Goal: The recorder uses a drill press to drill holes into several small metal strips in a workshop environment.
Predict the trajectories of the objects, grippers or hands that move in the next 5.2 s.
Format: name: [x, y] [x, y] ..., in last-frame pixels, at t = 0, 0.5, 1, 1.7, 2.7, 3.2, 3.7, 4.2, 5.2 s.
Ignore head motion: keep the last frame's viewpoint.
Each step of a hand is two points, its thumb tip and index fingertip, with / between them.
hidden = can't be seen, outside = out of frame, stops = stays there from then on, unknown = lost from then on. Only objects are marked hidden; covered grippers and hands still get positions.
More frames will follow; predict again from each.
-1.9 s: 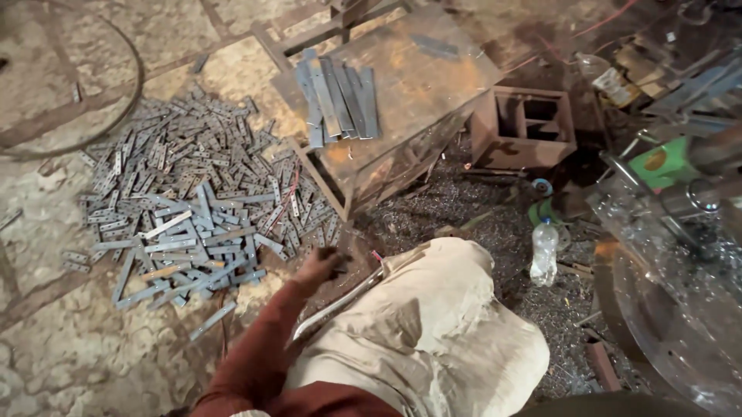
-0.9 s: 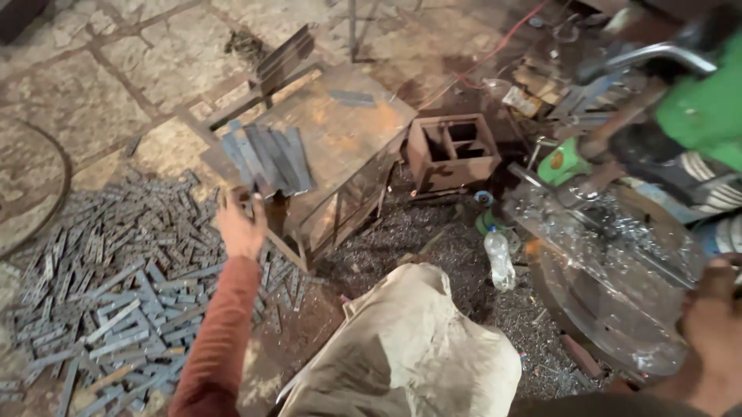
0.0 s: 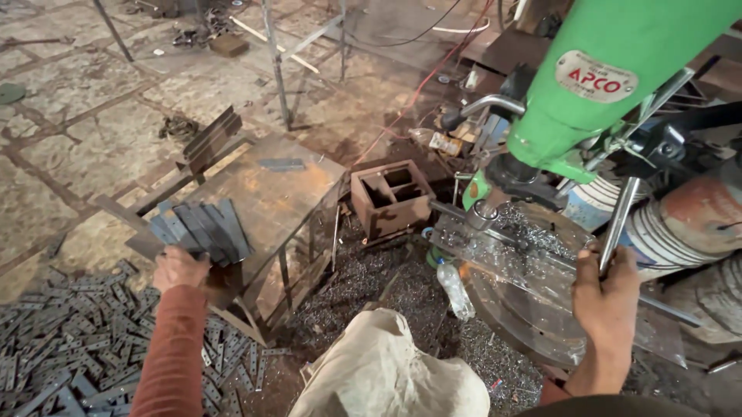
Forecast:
drill press feed lever: [617, 226] [616, 223] [613, 223] [615, 223] [608, 221] [595, 214] [590, 206] [596, 216] [606, 224]
flat gray metal strip: hidden [180, 234] [252, 231] [408, 265] [454, 256] [451, 258] [450, 259] [453, 258] [375, 314]
left hand: [208, 254]/[171, 252] [186, 251]/[164, 251] [247, 244]/[240, 237] [390, 296]/[394, 304] [450, 274]/[456, 272] [449, 274]/[454, 271] [448, 276]/[454, 270] [450, 276]/[456, 275] [377, 320]/[377, 313]
right hand: [585, 252]/[591, 253] [584, 251]/[590, 252] [583, 252]/[589, 253] [583, 253]/[589, 252] [577, 247]/[584, 247] [568, 228]/[567, 235] [570, 210]/[572, 211] [567, 223]/[572, 229] [570, 253]/[580, 257]

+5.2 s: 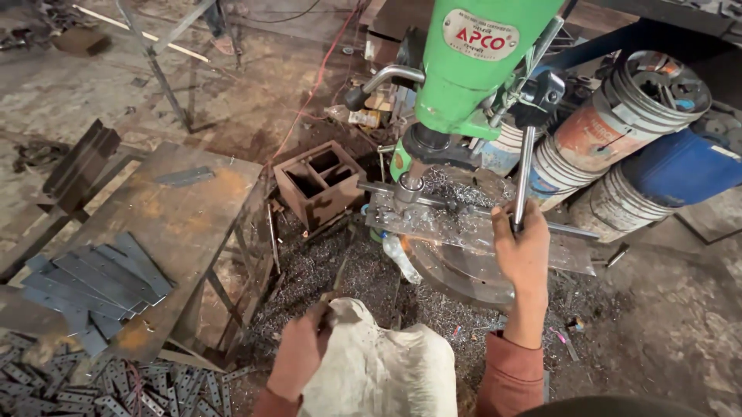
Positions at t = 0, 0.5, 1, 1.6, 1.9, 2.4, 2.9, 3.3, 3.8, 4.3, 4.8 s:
drill press feed lever: [523, 177] [523, 179] [528, 178] [524, 176] [519, 175] [516, 162] [520, 179] [512, 168] [526, 180] [518, 181] [525, 175]
flat gray metal strip: [326, 315] [323, 317] [393, 248] [400, 232] [399, 233] [399, 233] [398, 236] [397, 236] [396, 261] [394, 277] [372, 282]
left hand: [329, 321]/[328, 312] [321, 344]/[322, 341] [391, 278]/[396, 275] [401, 249]/[407, 243] [400, 250]/[405, 244] [400, 253]/[402, 253] [400, 255]/[402, 249] [400, 255]/[401, 253] [387, 290]/[392, 290] [375, 305]/[388, 308] [352, 311]/[365, 308]
right hand: [497, 211]/[507, 213] [497, 211]/[507, 215] [501, 212]/[510, 213] [497, 206]/[507, 215] [491, 199]/[500, 209] [494, 171]/[501, 176] [494, 202]/[501, 212] [492, 183]/[497, 188] [502, 215]/[509, 219] stops

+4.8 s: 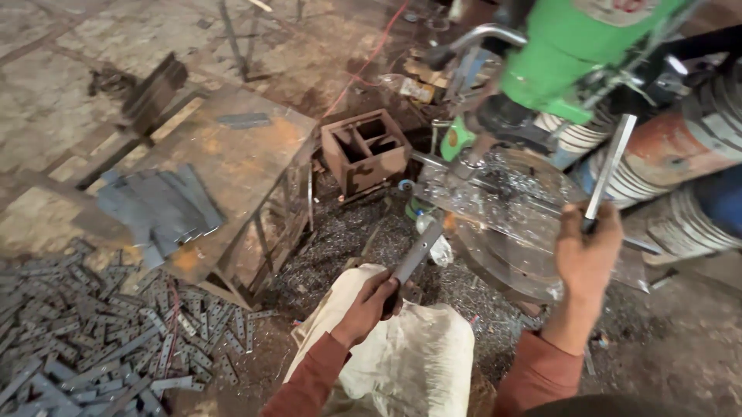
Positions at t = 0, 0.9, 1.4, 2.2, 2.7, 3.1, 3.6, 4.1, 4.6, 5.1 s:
drill press feed lever: [607, 171] [601, 187] [601, 178] [598, 178] [606, 179] [602, 179] [600, 172] [585, 173] [588, 164] [587, 173]
flat gray metal strip: [201, 196] [201, 196] [198, 190] [219, 193] [389, 233] [435, 227] [440, 214] [442, 214] stops
left hand: [391, 281]/[404, 280] [130, 310]/[133, 316] [209, 202]/[204, 203] [211, 212]/[197, 200] [374, 257]/[377, 245] [432, 254]/[437, 257] [440, 233]/[443, 234] [445, 228]/[451, 229] stops
right hand: [571, 207]/[574, 212] [572, 216]/[578, 224] [569, 210]/[575, 215] [566, 210]/[571, 216] [573, 213]/[580, 217] [570, 212]/[576, 216] [575, 207]/[574, 213] [556, 204]/[553, 201] [566, 175]/[567, 173] [562, 199]/[561, 197]

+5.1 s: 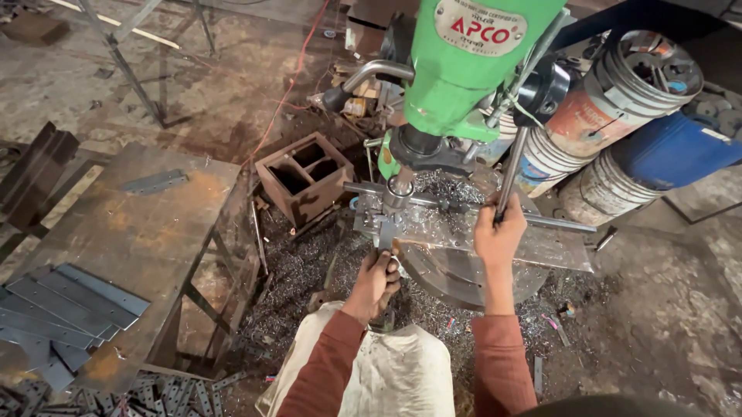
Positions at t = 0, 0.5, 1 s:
flat gray metal strip: [386, 236] [388, 235] [373, 286]
left hand: [387, 253]/[395, 252] [391, 254]/[395, 255] [357, 310]/[353, 300]
right hand: [491, 205]/[490, 203] [495, 199]/[494, 197] [503, 220]/[504, 215]

